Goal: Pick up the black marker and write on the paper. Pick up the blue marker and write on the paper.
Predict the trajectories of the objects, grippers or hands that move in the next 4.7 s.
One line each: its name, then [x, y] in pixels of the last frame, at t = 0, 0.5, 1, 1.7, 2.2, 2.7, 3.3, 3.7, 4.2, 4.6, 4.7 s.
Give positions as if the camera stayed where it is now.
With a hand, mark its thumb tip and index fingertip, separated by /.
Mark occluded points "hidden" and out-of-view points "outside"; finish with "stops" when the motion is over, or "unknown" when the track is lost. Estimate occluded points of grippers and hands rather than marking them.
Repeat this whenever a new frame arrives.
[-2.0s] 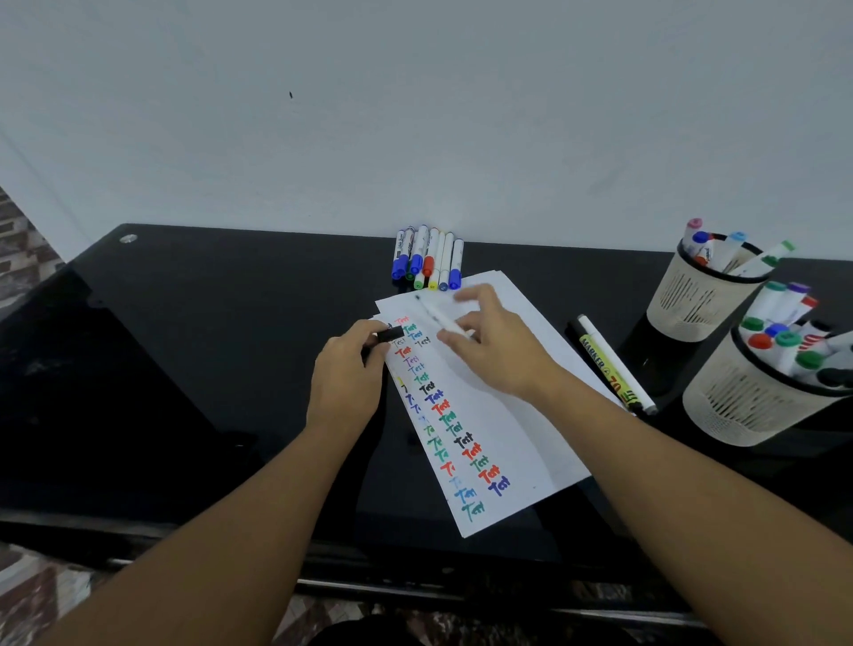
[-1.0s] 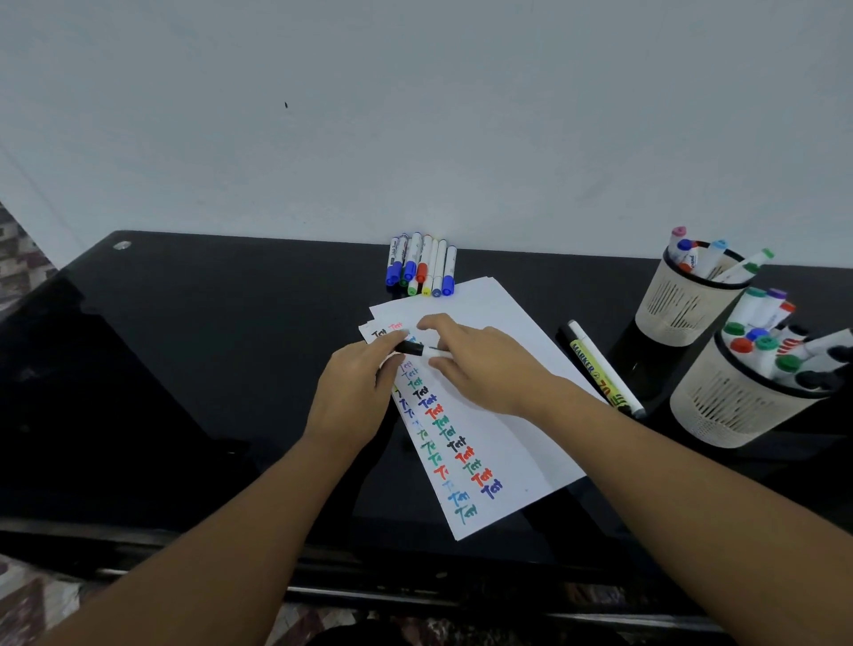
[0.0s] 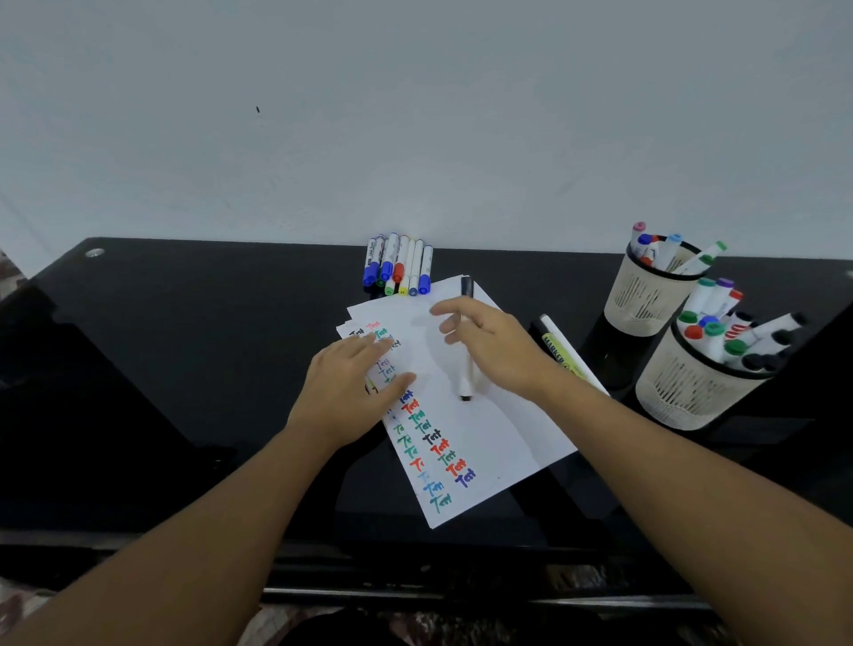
white marker with black cap: [467, 340] [531, 272] [710, 180] [678, 255] [682, 257] stops
white marker with blue cap: [425, 269] [425, 269] [425, 269] [425, 269] [425, 269] [425, 269] [433, 276] [427, 282] [416, 333] [412, 354] [410, 356]
left hand: [411, 373]/[389, 334] [436, 415]/[414, 352] [443, 417]/[419, 355] [446, 417]/[423, 354] [445, 412]/[418, 349] [420, 386]/[397, 342] [410, 382]/[391, 340] [406, 381]/[387, 340] [390, 363]/[370, 321] [388, 367]/[387, 337] [382, 368]/[385, 344]
right hand: [461, 325]/[432, 313] [522, 276]/[515, 302] [692, 187]/[708, 185] [692, 233]/[703, 241] [661, 201]/[661, 209] [475, 311]/[455, 284] [461, 292]/[433, 283] [434, 292]/[428, 280] [409, 334]/[411, 335] [394, 354]/[394, 341] [394, 357]/[405, 348]

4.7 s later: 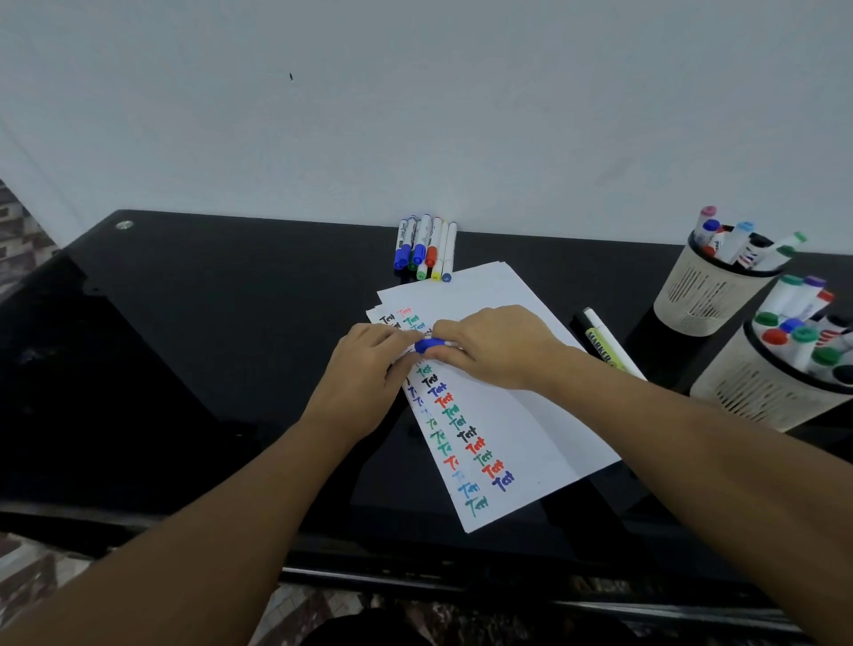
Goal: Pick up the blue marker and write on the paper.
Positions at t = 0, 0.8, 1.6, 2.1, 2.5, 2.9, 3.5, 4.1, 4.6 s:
white marker with blue cap: [441, 345] [494, 299] [468, 321] [467, 322] [474, 321] [475, 320] [471, 321] [484, 318] [477, 327]
left hand: [413, 357]/[416, 331] [423, 354]/[415, 327] [434, 368]/[412, 328] [433, 368]/[411, 327] [436, 369]/[413, 328] [435, 368]/[412, 328] [434, 367]/[415, 328] [398, 342]/[391, 327] [384, 335]/[385, 315]
right hand: [426, 346]/[437, 336] [463, 291]/[453, 297] [439, 325]/[437, 330] [442, 326]/[441, 333] [448, 322]/[449, 330] [450, 322]/[450, 328] [448, 322]/[451, 331] [460, 310]/[455, 303] [468, 311]/[447, 285]

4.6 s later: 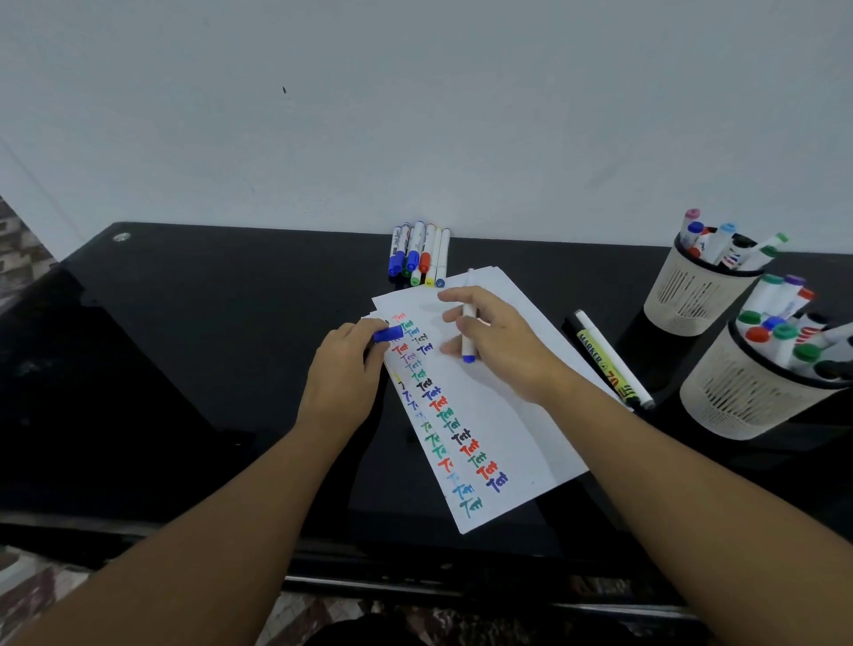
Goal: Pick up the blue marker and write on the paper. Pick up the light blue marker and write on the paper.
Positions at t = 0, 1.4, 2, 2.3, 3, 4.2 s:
white marker with blue cap: [469, 330] [450, 325] [478, 312] [517, 324] [750, 185] [752, 247]
left hand: [379, 340]/[380, 321] [424, 365]/[396, 319] [441, 381]/[418, 320] [469, 422]/[453, 351] [478, 426]/[457, 358] [454, 388]/[426, 332]
right hand: [461, 315]/[440, 290] [450, 326]/[426, 286] [488, 326]/[455, 319] [507, 330]/[515, 320] [754, 179]/[767, 183] [615, 227]/[613, 240]

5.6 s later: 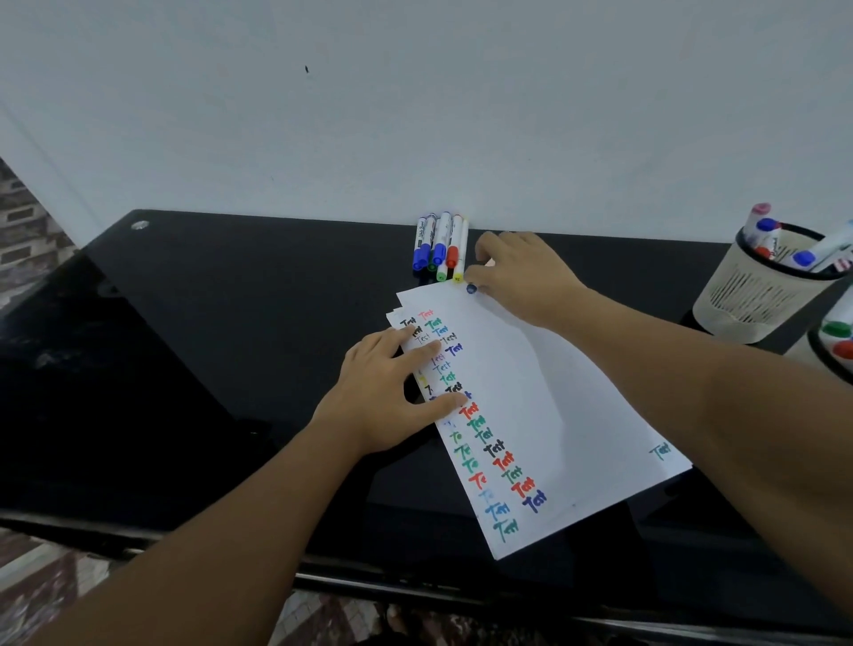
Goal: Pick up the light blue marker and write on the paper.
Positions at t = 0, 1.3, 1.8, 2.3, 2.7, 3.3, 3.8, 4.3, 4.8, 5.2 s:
slim white marker with light blue end: [475, 270] [479, 306] [536, 303] [526, 338] [517, 337] [515, 337] [518, 335] [527, 348] [512, 336] [500, 344]
left hand: [460, 393]/[437, 340] [418, 360]/[412, 348] [443, 377]/[441, 346] [448, 385]/[440, 346] [449, 386]/[439, 346] [449, 386]/[439, 347] [449, 386]/[439, 347] [420, 353]/[410, 333] [416, 346]/[415, 330] [420, 348]/[418, 329]
right hand: [487, 286]/[480, 275] [491, 326]/[467, 328] [502, 313]/[490, 317] [479, 342]/[481, 346] [475, 345]/[478, 347] [475, 344]/[479, 344] [481, 340]/[482, 343] [498, 340]/[489, 328] [506, 313]/[501, 291] [504, 346]/[490, 330]

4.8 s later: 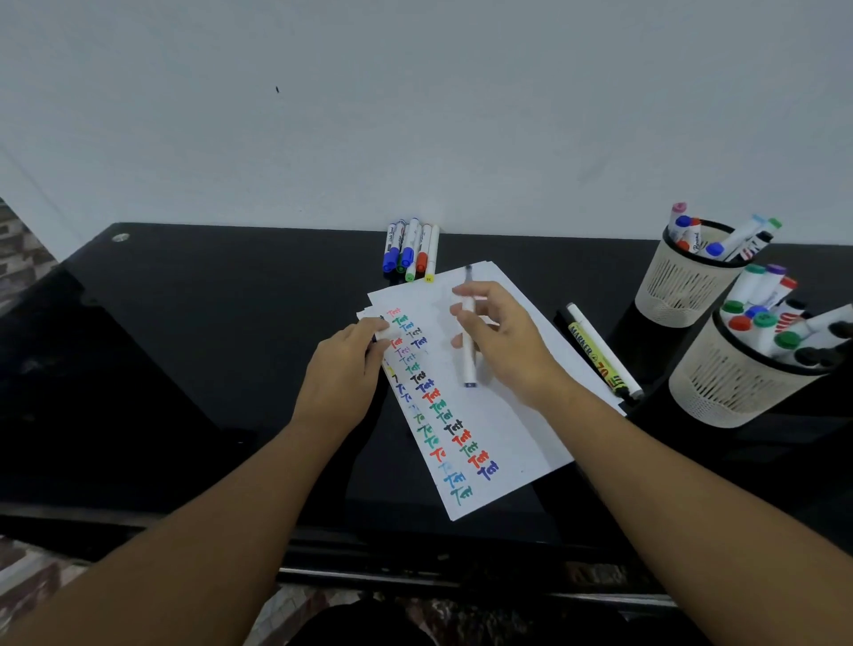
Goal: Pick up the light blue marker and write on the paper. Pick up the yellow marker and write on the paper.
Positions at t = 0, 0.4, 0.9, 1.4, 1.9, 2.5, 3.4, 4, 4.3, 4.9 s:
slim white marker with light blue end: [469, 326] [461, 336] [435, 343] [483, 321] [515, 306] [584, 336] hidden hidden hidden [543, 337]
slim white marker with yellow end: [432, 253] [432, 253] [432, 253] [432, 253] [432, 253] [432, 253] [434, 250] [447, 281] [441, 282] [466, 342]
left hand: [382, 338]/[382, 324] [386, 340]/[385, 323] [396, 350]/[399, 331] [427, 369]/[400, 316] [427, 375]/[402, 331] [431, 379]/[404, 338] [421, 363]/[396, 329] [420, 362]/[394, 327] [418, 358]/[391, 321] [403, 355]/[403, 336]
right hand: [460, 304]/[456, 285] [462, 335]/[450, 322] [440, 344]/[429, 329] [451, 334]/[420, 294] [520, 321]/[523, 296] [572, 336]/[577, 322] [455, 281]/[424, 271] [446, 295]/[436, 286] [437, 292]/[429, 274] [421, 341]/[417, 332]

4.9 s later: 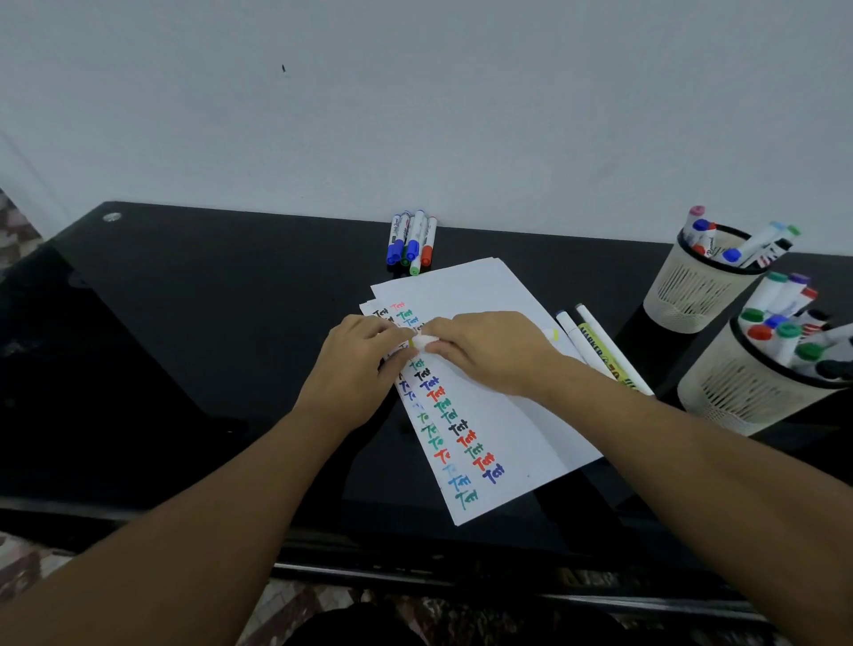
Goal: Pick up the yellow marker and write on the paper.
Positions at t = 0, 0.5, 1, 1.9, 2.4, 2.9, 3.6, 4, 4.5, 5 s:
slim white marker with yellow end: [473, 341] [485, 335] [474, 270] [487, 326] [480, 328] [484, 330] [487, 327] [488, 327] [489, 327] [507, 329]
left hand: [408, 352]/[408, 333] [394, 342]/[388, 313] [405, 347]/[408, 324] [407, 349]/[406, 324] [406, 349]/[405, 325] [407, 350]/[408, 327] [407, 349]/[408, 326] [406, 349]/[407, 326] [406, 349]/[407, 326] [400, 337]/[380, 313]
right hand: [428, 339]/[422, 329] [483, 320]/[440, 311] [476, 295]/[468, 300] [446, 329]/[449, 334] [441, 332]/[445, 336] [447, 332]/[453, 338] [453, 329]/[458, 335] [452, 331]/[459, 336] [454, 330]/[461, 334] [470, 315]/[468, 309]

